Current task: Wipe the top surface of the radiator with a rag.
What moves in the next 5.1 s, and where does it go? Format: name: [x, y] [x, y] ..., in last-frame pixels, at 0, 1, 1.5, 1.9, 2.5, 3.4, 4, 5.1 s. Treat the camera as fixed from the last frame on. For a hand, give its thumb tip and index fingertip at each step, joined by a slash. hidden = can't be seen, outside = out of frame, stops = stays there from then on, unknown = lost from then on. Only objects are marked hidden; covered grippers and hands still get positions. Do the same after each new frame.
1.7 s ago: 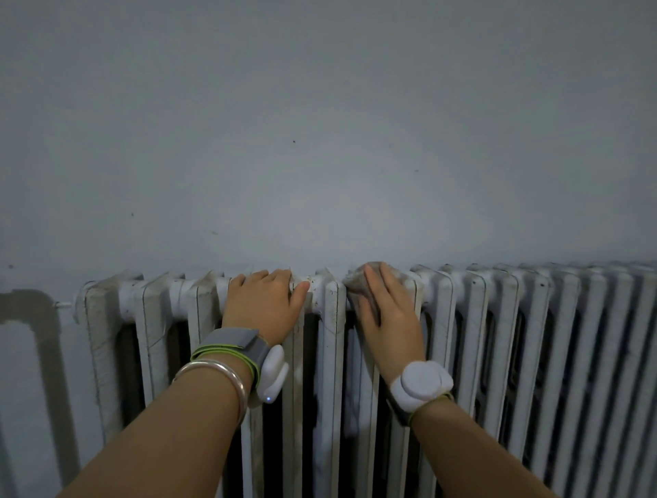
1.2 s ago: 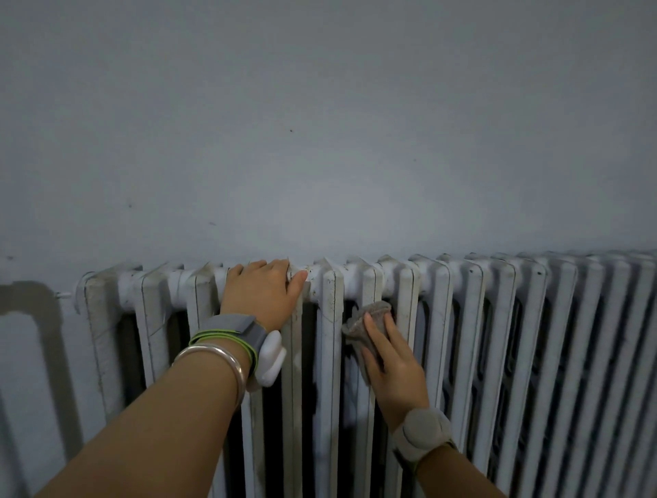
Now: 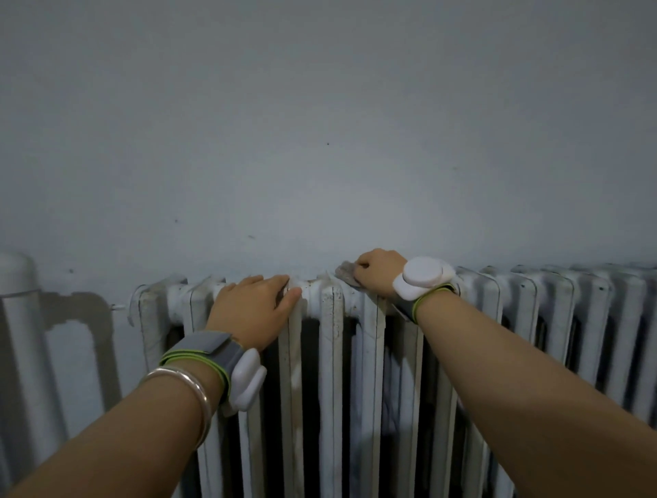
gray rag: [348, 273] [369, 295] [370, 361] [375, 284] [345, 271] [366, 298] [365, 375] [311, 270]
left hand: [297, 287]/[290, 282] [296, 287]/[286, 293] [295, 287]/[286, 286] [293, 287]/[285, 289] [295, 286]/[285, 282] [294, 287]/[284, 285] [295, 287]/[284, 287] [257, 286]/[250, 290]
right hand: [359, 268]/[359, 277] [371, 319]/[370, 290] [365, 376]/[366, 356] [377, 286]/[377, 270] [354, 266]/[353, 265] [369, 317]/[371, 290] [365, 385]/[362, 376] [319, 266]/[322, 269]

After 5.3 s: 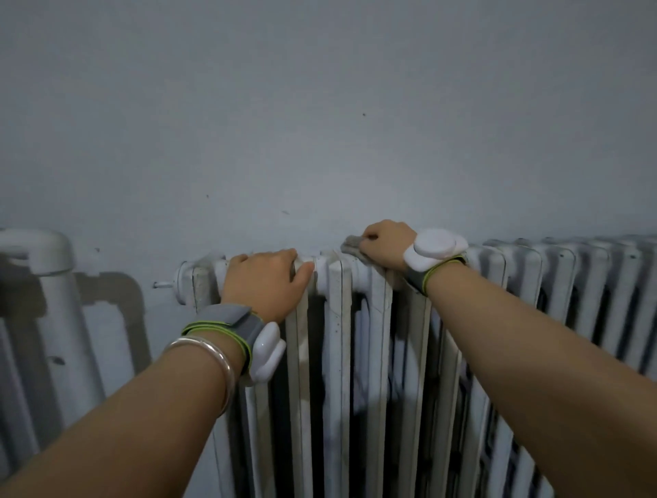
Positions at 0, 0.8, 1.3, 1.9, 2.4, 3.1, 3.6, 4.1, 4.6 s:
gray rag: [353, 246] [364, 259] [378, 269] [381, 333] [349, 244] [365, 257] [376, 304] [371, 266] [312, 246]
left hand: [309, 261]/[295, 266] [306, 261]/[291, 270] [307, 262]/[291, 270] [307, 263]/[295, 264] [308, 264]/[296, 261] [307, 264]/[294, 262] [308, 265]/[294, 262] [259, 262]/[257, 253] [254, 264]/[250, 261]
right hand: [363, 240]/[362, 245] [375, 263]/[371, 249] [380, 289]/[381, 264] [382, 334]/[380, 317] [356, 238]/[357, 232] [372, 264]/[376, 242] [374, 322]/[376, 298] [371, 269]/[372, 264] [319, 243]/[323, 242]

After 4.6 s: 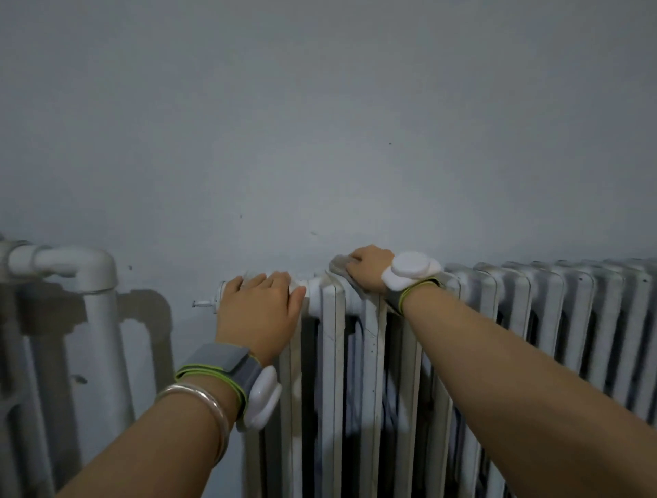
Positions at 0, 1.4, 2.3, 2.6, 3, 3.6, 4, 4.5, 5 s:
gray rag: [342, 267] [369, 325] [352, 242] [339, 267] [347, 274] [369, 318] [369, 359] [332, 246] [306, 268]
left hand: [299, 285]/[288, 282] [298, 287]/[287, 277] [297, 286]/[287, 281] [298, 287]/[287, 278] [298, 286]/[288, 276] [298, 287]/[287, 280] [298, 287]/[287, 278] [258, 287]/[256, 289] [254, 290]/[255, 286]
right hand: [350, 264]/[351, 263] [367, 341]/[370, 315] [363, 240]/[361, 234] [354, 264]/[352, 266] [364, 271]/[363, 276] [370, 335]/[373, 318] [370, 366]/[372, 359] [335, 240]/[340, 232] [320, 265]/[320, 271]

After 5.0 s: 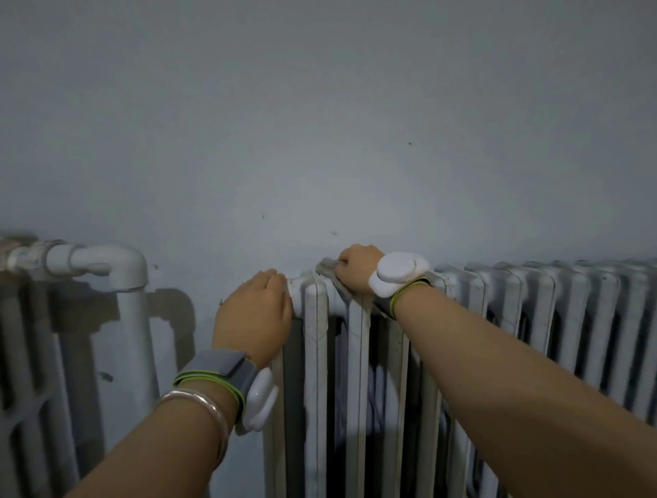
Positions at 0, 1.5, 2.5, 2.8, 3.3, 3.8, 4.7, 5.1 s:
gray rag: [328, 268] [364, 305] [332, 272] [338, 281] [354, 314] [352, 289] [295, 275] [301, 289]
left hand: [283, 289]/[281, 285] [284, 291]/[283, 282] [282, 293]/[281, 286] [282, 290]/[282, 281] [253, 287]/[258, 273] [223, 300]/[233, 302] [215, 318]/[231, 288] [217, 317]/[230, 290]
right hand: [343, 265]/[342, 271] [362, 300]/[368, 285] [345, 267]/[352, 283] [349, 284]/[350, 277] [352, 329]/[357, 312] [351, 287]/[355, 271] [309, 269]/[315, 281] [305, 300]/[310, 281]

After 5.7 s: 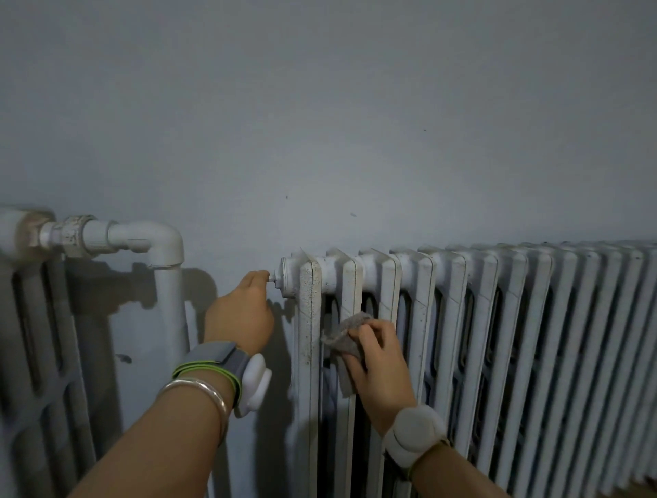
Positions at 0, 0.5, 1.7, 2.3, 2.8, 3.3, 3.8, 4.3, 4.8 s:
gray rag: [346, 338] [304, 225] [344, 277] [343, 276] [284, 249] [295, 268] [306, 330] [316, 245] [284, 252]
right hand: [343, 350]/[343, 340] [312, 216]/[317, 238] [349, 291]/[350, 271] [344, 276]/[348, 257] [301, 249]/[303, 258] [306, 267]/[306, 254] [304, 341]/[307, 324] [320, 240]/[319, 220] [300, 246]/[301, 262]

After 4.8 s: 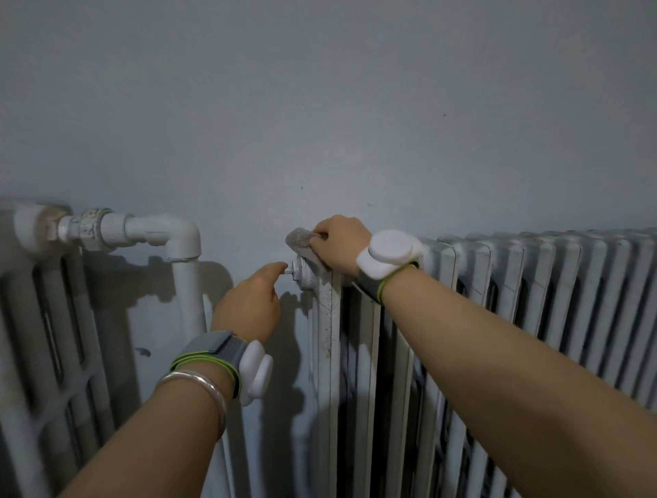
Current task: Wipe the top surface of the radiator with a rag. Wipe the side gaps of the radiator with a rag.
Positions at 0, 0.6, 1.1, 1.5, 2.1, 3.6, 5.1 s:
gray rag: [302, 243] [321, 312] [330, 380] [324, 309] [325, 397] [372, 379] [390, 370]
left hand: [267, 285]/[284, 258] [259, 291]/[283, 260] [260, 290]/[283, 258] [258, 290]/[283, 258] [266, 290]/[283, 258] [325, 356]/[332, 351] [327, 344]/[323, 338]
right hand: [318, 236]/[319, 252] [324, 326]/[324, 301] [328, 397]/[324, 373] [326, 322]/[327, 301] [323, 414]/[324, 390] [369, 399]/[372, 377] [389, 384]/[386, 366]

